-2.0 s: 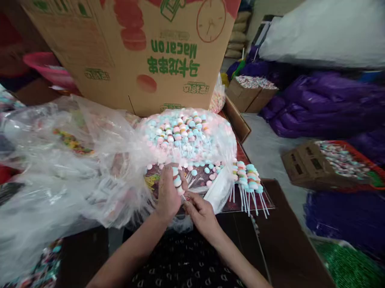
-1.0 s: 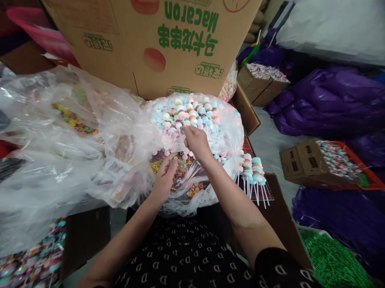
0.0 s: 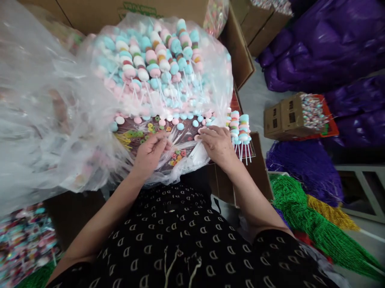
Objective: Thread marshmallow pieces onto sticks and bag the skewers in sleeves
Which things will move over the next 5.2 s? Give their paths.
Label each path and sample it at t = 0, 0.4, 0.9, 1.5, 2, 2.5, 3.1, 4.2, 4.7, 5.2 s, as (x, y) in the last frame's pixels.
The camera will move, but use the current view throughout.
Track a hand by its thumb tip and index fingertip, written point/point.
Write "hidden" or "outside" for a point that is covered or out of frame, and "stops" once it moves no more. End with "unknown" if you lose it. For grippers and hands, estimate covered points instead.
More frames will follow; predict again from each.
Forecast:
white skewer stick: hidden hidden (186, 142) (179, 152) (208, 136) (194, 133) (196, 136) (185, 149) (183, 150) (181, 154)
blue marshmallow piece: (180, 126) (180, 126) (180, 126) (180, 126) (182, 126) (176, 132) (181, 139) (174, 134) (173, 134) (173, 140)
pink marshmallow piece: hidden hidden hidden (201, 134) (201, 134) (203, 130) (185, 142) (176, 137) (176, 137) (175, 143)
left hand: (166, 139)/(169, 135) (158, 135)/(160, 132) (175, 147)/(177, 144) (177, 145)/(178, 144) (180, 130)/(182, 128) (176, 132)/(178, 130) (183, 136)/(185, 140) (179, 133)/(176, 132) (177, 134)/(175, 132) (177, 142)/(174, 138)
right hand: (204, 138)/(196, 138) (202, 139)/(197, 142) (197, 138)/(194, 142) (181, 157)/(176, 159) (205, 138)/(200, 136) (198, 138)/(197, 138) (184, 139)/(187, 141) (182, 156)/(172, 148) (180, 155)/(171, 154) (176, 152)/(169, 158)

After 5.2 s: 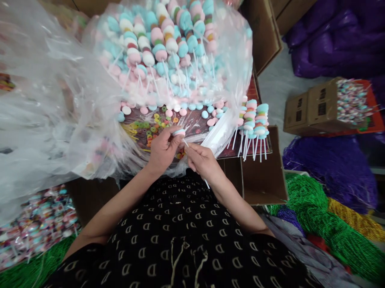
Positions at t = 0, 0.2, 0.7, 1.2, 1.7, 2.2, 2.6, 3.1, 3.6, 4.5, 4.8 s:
white skewer stick: (187, 146) (184, 147) (192, 145) (190, 138) (189, 138) (188, 138) (209, 132) (201, 135) (182, 145) (186, 146) (194, 138)
blue marshmallow piece: (179, 131) (168, 125) (190, 141) (191, 139) (188, 139) (188, 139) (209, 130) (202, 134) (182, 145) (186, 147) (195, 140)
pink marshmallow piece: (180, 134) (169, 128) (189, 143) (190, 142) (188, 143) (189, 143) (208, 134) (202, 138) (183, 148) (186, 150) (195, 143)
yellow gummy ring: hidden hidden hidden hidden hidden hidden hidden hidden (162, 123) (185, 143) (193, 135)
left hand: (183, 134)/(181, 130) (175, 127)/(171, 123) (191, 146)/(196, 142) (152, 132)/(154, 130) (165, 128)/(167, 127) (161, 128)/(166, 126) (180, 140)/(186, 138) (164, 129)/(165, 129) (161, 123)/(158, 124) (185, 139)/(181, 144) (162, 133)/(164, 131)
right hand: (182, 144)/(174, 150) (181, 152)/(176, 159) (187, 145)/(192, 160) (191, 145)/(187, 154) (188, 146)/(185, 155) (189, 147)/(185, 155) (208, 137)/(201, 146) (200, 141)/(194, 150) (184, 154)/(179, 161) (185, 154)/(183, 163) (194, 148)/(189, 155)

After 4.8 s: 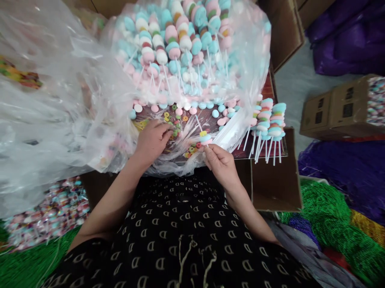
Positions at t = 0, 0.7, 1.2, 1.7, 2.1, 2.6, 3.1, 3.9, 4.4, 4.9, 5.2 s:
white skewer stick: (204, 137) (191, 146) (193, 145) (195, 144) (211, 118) (185, 111) (209, 110) (200, 118) (198, 119) (194, 142) (195, 143)
blue marshmallow piece: (205, 138) (192, 146) (193, 146) (196, 144) (212, 118) (187, 111) (211, 112) (202, 118) (198, 119) (195, 143) (197, 145)
pink marshmallow piece: (206, 142) (194, 149) (195, 150) (198, 148) (213, 122) (190, 113) (214, 115) (204, 123) (200, 123) (197, 147) (199, 148)
yellow gummy ring: (203, 134) (188, 142) (190, 142) (193, 140) (209, 115) (184, 110) (208, 109) (199, 115) (196, 116) (192, 140) (193, 142)
green gummy ring: hidden (176, 125) (180, 126) (186, 130) (207, 112) (181, 109) (205, 107) (197, 113) (194, 113) (190, 138) (192, 140)
pink marshmallow piece: hidden hidden hidden hidden hidden hidden (183, 115) (187, 125) (186, 126) (181, 123) (182, 125)
left hand: (171, 131)/(174, 129) (177, 125)/(170, 126) (179, 131)/(175, 128) (185, 133)/(189, 132) (178, 114)/(179, 116) (175, 114)/(176, 114) (183, 115)/(181, 115) (190, 126)/(190, 123) (190, 126)/(189, 123) (183, 121)/(182, 120) (184, 127)/(183, 119)
right hand: (204, 147)/(198, 154) (192, 154)/(188, 162) (194, 155)/(190, 163) (196, 152)/(192, 162) (209, 126)/(205, 134) (192, 113)/(191, 114) (199, 116)/(199, 119) (190, 128)/(190, 126) (190, 131)/(191, 130) (198, 156)/(189, 159) (199, 156)/(193, 165)

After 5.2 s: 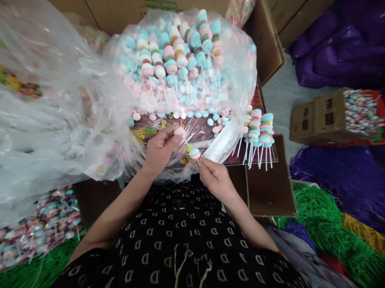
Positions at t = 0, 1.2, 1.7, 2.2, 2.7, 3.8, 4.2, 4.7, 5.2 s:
pink marshmallow piece: (179, 133) (184, 136) (193, 141) (193, 138) (184, 143) (183, 144) (187, 142) (185, 143) (181, 147)
orange gummy ring: hidden hidden hidden hidden (168, 128) (177, 138) (184, 137) (182, 139) (178, 142)
left hand: (181, 135)/(180, 128) (175, 133)/(181, 127) (192, 141)/(200, 139) (168, 133)/(168, 134) (168, 128)/(168, 132) (175, 136)/(177, 138) (167, 144)/(168, 143) (169, 147)/(170, 149) (174, 133)/(169, 135)
right hand: (196, 163)/(190, 171) (190, 155)/(183, 159) (192, 155)/(191, 167) (198, 155)/(193, 159) (191, 158)/(188, 166) (190, 160)/(186, 165) (195, 158)/(190, 163) (193, 159)/(188, 166) (189, 162)/(185, 168)

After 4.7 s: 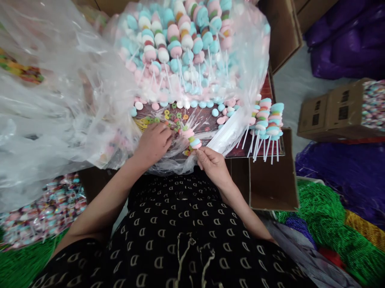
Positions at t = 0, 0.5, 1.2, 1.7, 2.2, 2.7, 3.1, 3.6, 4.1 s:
white skewer stick: (193, 141) (189, 144) (197, 139) (237, 135) (230, 120) (214, 117) (213, 118) (211, 117) (194, 139)
blue marshmallow piece: (195, 142) (191, 145) (198, 141) (237, 138) (230, 123) (215, 120) (214, 120) (212, 119) (197, 141)
pink marshmallow piece: (197, 146) (193, 149) (200, 144) (236, 142) (229, 126) (216, 124) (215, 124) (212, 124) (198, 145)
yellow gummy ring: (192, 139) (188, 142) (197, 137) (237, 134) (229, 118) (214, 116) (213, 117) (211, 115) (194, 138)
green gummy ring: (191, 138) (187, 141) (196, 136) (238, 133) (230, 117) (214, 115) (212, 115) (210, 114) (193, 137)
pink marshmallow piece: (188, 134) (184, 137) (194, 132) (238, 127) (230, 110) (213, 108) (212, 109) (210, 107) (191, 132)
orange gummy ring: (185, 129) (182, 133) (192, 127) (240, 120) (231, 103) (213, 101) (212, 101) (210, 99) (188, 127)
reddish-orange gummy ring: hidden (177, 124) (191, 124) (240, 117) (231, 99) (213, 97) (212, 97) (210, 95) (187, 123)
blue marshmallow piece: hidden hidden hidden hidden (205, 121) (197, 126) (200, 128) (193, 129) (182, 114)
pink marshmallow piece: hidden hidden hidden (220, 120) (214, 125) (204, 131) (203, 129) (195, 131) (184, 116)
left hand: (171, 138)/(173, 140) (177, 123)/(172, 125) (186, 124)/(189, 122) (218, 121)/(218, 121) (214, 124)/(209, 125) (198, 131)/(200, 122) (200, 130)/(203, 123) (196, 128)/(196, 122) (184, 116)/(182, 109)
right hand: (196, 150)/(191, 157) (192, 152)/(188, 159) (199, 147)/(193, 156) (233, 144)/(222, 148) (220, 132)/(216, 130) (204, 131)/(205, 132) (199, 134)/(203, 134) (204, 131)/(201, 131) (197, 151)/(190, 156)

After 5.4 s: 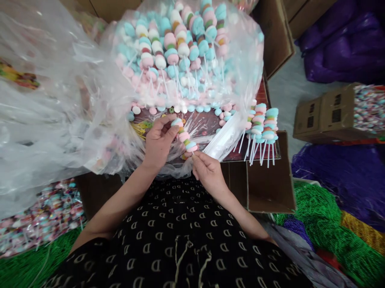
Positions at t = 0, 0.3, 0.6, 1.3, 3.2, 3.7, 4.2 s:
white skewer stick: (188, 142) (187, 144) (187, 144) (187, 141) (172, 142) (205, 46) hidden
blue marshmallow piece: (190, 145) (189, 146) (189, 146) (188, 142) (169, 137) hidden hidden
pink marshmallow piece: (192, 149) (191, 150) (191, 150) (190, 146) (170, 140) hidden hidden
yellow gummy ring: (188, 142) (187, 143) (187, 144) (186, 140) (168, 134) hidden hidden
green gummy ring: (186, 141) (186, 142) (186, 142) (186, 138) (167, 132) hidden hidden
pink marshmallow piece: (184, 136) (184, 137) (184, 137) (184, 134) (164, 126) hidden hidden
orange gummy ring: (182, 131) (182, 132) (182, 133) (183, 129) (163, 119) hidden hidden
reddish-orange gummy ring: (180, 129) (181, 129) (182, 130) (182, 127) (162, 117) hidden hidden
blue marshmallow piece: (176, 122) (178, 123) (179, 125) (180, 121) (160, 110) hidden hidden
pink marshmallow piece: (178, 125) (180, 126) (181, 127) (181, 124) (161, 113) hidden hidden
left hand: (178, 124)/(176, 118) (181, 128)/(179, 121) (181, 128)/(181, 122) (175, 125)/(175, 112) (147, 96)/(162, 100) (153, 118)/(155, 115) (164, 122)/(165, 120)
right hand: (189, 154)/(181, 159) (188, 156)/(181, 159) (188, 156)/(180, 160) (186, 150)/(179, 154) (177, 155)/(173, 162) (199, 54)/(194, 68) (205, 135)/(200, 138)

